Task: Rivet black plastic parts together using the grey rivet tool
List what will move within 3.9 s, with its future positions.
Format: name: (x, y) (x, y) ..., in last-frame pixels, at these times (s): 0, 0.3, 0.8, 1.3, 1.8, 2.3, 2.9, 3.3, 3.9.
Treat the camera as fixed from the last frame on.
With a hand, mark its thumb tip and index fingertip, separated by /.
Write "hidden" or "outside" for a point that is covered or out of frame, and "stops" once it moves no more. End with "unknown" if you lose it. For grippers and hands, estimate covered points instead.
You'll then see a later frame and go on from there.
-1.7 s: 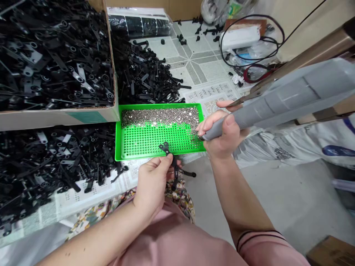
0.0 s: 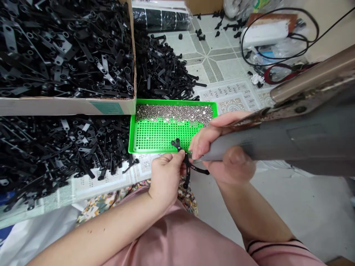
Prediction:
grey rivet tool: (277, 140) (309, 112) (309, 110) (302, 127) (272, 127) (268, 137) (313, 109) (317, 114) (305, 132)
black plastic scissor linkage: (186, 160) (187, 160) (185, 158) (189, 157) (188, 158) (186, 159) (188, 154) (188, 153) (188, 151)
left hand: (184, 150)/(186, 163) (187, 152)/(188, 161) (186, 157)/(188, 163) (188, 155)/(191, 164) (188, 155)/(189, 168) (187, 154)/(186, 170) (193, 161)/(187, 163) (193, 161)/(187, 161) (191, 157)/(188, 162)
right hand: (232, 151)/(215, 124) (273, 115)/(264, 100) (256, 119)/(247, 108) (308, 121)/(278, 106) (263, 126)/(240, 111) (225, 151)/(210, 124) (258, 117)/(249, 109) (260, 120)/(251, 111) (309, 116)/(279, 110)

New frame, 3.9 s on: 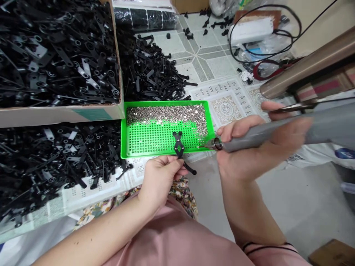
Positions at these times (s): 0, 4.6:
black plastic scissor linkage: (180, 153) outside
left hand: (184, 159)/(181, 164) outside

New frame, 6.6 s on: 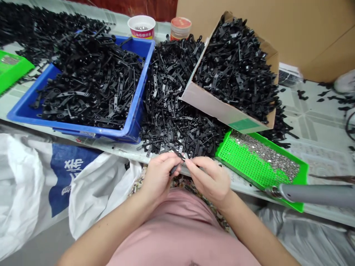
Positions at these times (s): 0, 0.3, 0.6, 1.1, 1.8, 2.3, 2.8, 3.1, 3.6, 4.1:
grey rivet tool: (319, 194) (319, 194) (319, 194) (319, 194) (319, 194) (319, 194) (319, 194) (319, 194) (319, 194) outside
black plastic scissor linkage: (177, 161) (182, 169) (194, 181) (199, 182) (201, 176) (205, 157) (218, 165) (221, 167) (224, 182) (230, 189)
left hand: (182, 160)/(181, 164) (185, 160)/(187, 167) (198, 173)/(196, 179) (203, 178)/(197, 185) (209, 173)/(205, 173) (211, 153)/(207, 151) (223, 166)/(217, 162) (225, 170)/(220, 164) (232, 184)/(228, 176) (239, 179)/(233, 183)
right hand: (193, 169)/(184, 161) (197, 184)/(192, 172) (222, 174)/(216, 170) (217, 177)/(213, 174) (265, 78)/(258, 77) (236, 107)/(232, 107) (233, 163)/(224, 150) (230, 162)/(227, 150) (231, 169)/(225, 158) outside/(343, 174)

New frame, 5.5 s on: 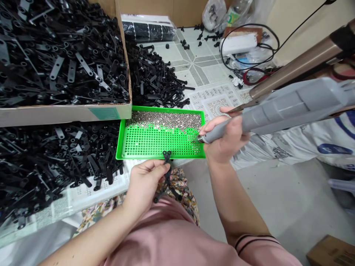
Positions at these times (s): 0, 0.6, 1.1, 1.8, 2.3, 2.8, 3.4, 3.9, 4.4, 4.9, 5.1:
grey rivet tool: (275, 112) (247, 131) (231, 134) (268, 112) (262, 102) (247, 128) (229, 130) (228, 136) (223, 139) (221, 142) (218, 143)
black plastic scissor linkage: (168, 174) (167, 174) (167, 176) (166, 166) (167, 164) (168, 166) stops
left hand: (169, 165)/(169, 169) (169, 163)/(167, 175) (169, 163)/(168, 175) (166, 158)/(168, 168) stops
right hand: (236, 115)/(223, 111) (246, 117)/(216, 114) (217, 133)/(195, 122) (247, 110)/(227, 102) (229, 111)/(215, 106) (254, 116)/(217, 111) (216, 132)/(192, 121) (219, 138)/(192, 122) (213, 148)/(184, 127) (213, 152)/(184, 126) (218, 157)/(178, 130)

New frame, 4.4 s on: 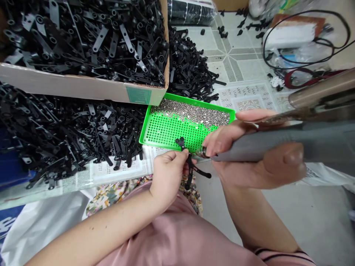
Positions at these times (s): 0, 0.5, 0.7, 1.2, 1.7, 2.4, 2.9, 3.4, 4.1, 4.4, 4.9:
grey rivet tool: (288, 140) (281, 144) (278, 143) (305, 135) (346, 98) (337, 111) (293, 126) (275, 131) (350, 97) (352, 100) (338, 91)
black plastic scissor linkage: (189, 160) (189, 161) (189, 161) (189, 160) (188, 158) (188, 155) (189, 156) (188, 156) (188, 153) stops
left hand: (188, 149)/(193, 162) (188, 150)/(192, 162) (188, 149)/(192, 162) (189, 149)/(190, 164) (190, 156)/(191, 163) (188, 154)/(192, 165) (188, 154)/(189, 168) (187, 154)/(188, 167) (194, 160)/(185, 165) (193, 160)/(187, 164) (193, 160)/(188, 162)

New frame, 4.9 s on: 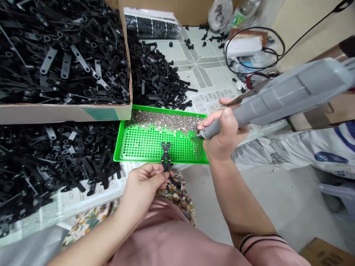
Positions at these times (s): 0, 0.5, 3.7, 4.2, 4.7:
grey rivet tool: (269, 102) (242, 144) hidden hidden hidden
right hand: (232, 110)/(222, 105) (263, 140)/(217, 124) unknown

